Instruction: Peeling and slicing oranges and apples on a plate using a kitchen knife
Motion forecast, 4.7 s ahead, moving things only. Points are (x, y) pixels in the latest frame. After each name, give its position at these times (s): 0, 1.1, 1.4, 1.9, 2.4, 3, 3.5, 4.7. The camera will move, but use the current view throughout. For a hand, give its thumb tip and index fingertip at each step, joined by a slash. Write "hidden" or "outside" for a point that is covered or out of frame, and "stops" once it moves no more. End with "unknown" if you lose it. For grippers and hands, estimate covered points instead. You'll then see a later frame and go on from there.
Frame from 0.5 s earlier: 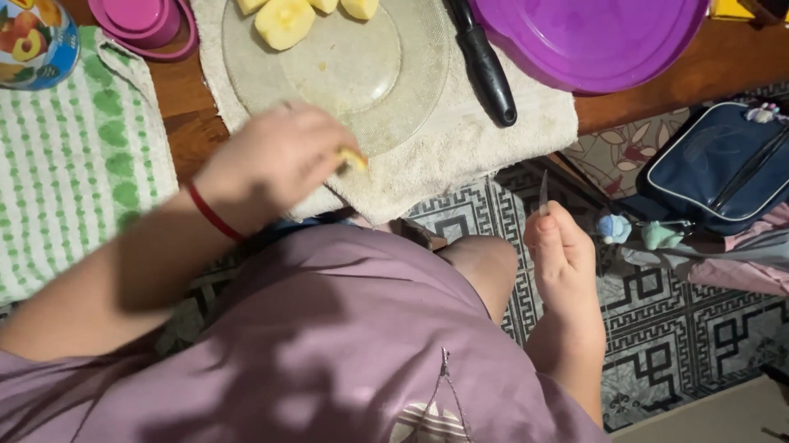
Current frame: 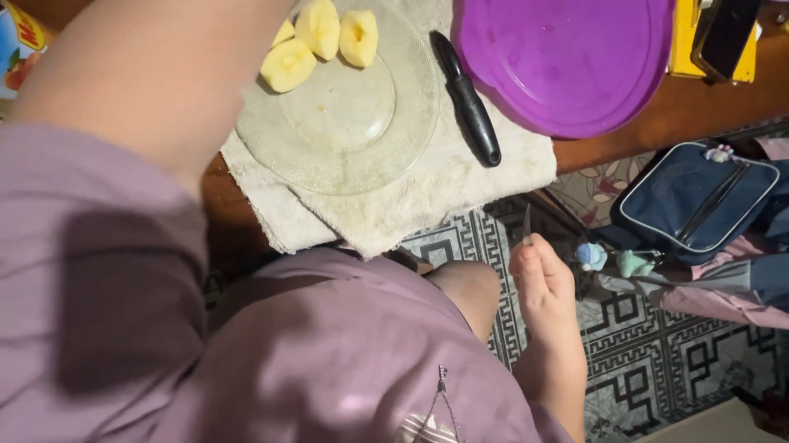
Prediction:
small kitchen knife: (526, 234) (485, 203) (459, 205) (399, 171) (363, 156) (357, 154) (361, 161) (357, 161)
peeled apple quarter: (359, 38) (364, 38) (364, 84) (326, 140) (322, 134) (323, 138) (325, 137) (330, 144)
left hand: (337, 15)/(326, 29) (338, 46)/(344, 44) (342, 61)/(353, 62) (319, 145)/(321, 136) (327, 161)/(338, 119) (329, 152)/(335, 132) (330, 155)/(332, 132) (332, 154)/(335, 139)
right hand: (533, 245)/(512, 273) (496, 232)/(494, 202) (463, 238)/(467, 201) (425, 210)/(408, 175) (413, 190)/(370, 157) (409, 188)/(365, 155) (413, 193)/(369, 161) (406, 187)/(363, 161)

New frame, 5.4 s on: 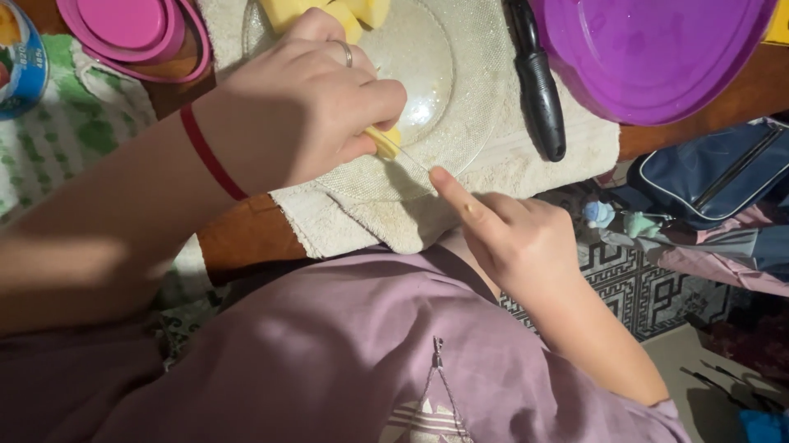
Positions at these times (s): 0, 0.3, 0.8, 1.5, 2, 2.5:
small kitchen knife: (424, 170) (412, 172) (408, 161) (457, 164) (438, 161) (444, 150)
peeled apple quarter: (383, 140) (384, 139) (388, 142) (388, 124) stops
left hand: (374, 144)/(363, 121) (375, 143)/(361, 120) (373, 140)/(362, 127) (387, 144)/(355, 136) (386, 139)/(367, 143) (386, 136)/(367, 145)
right hand: (477, 205)/(441, 174) (461, 198)/(427, 169) (452, 200)/(421, 165) (489, 218)/(475, 178) (468, 210)/(455, 175) (473, 204)/(460, 165)

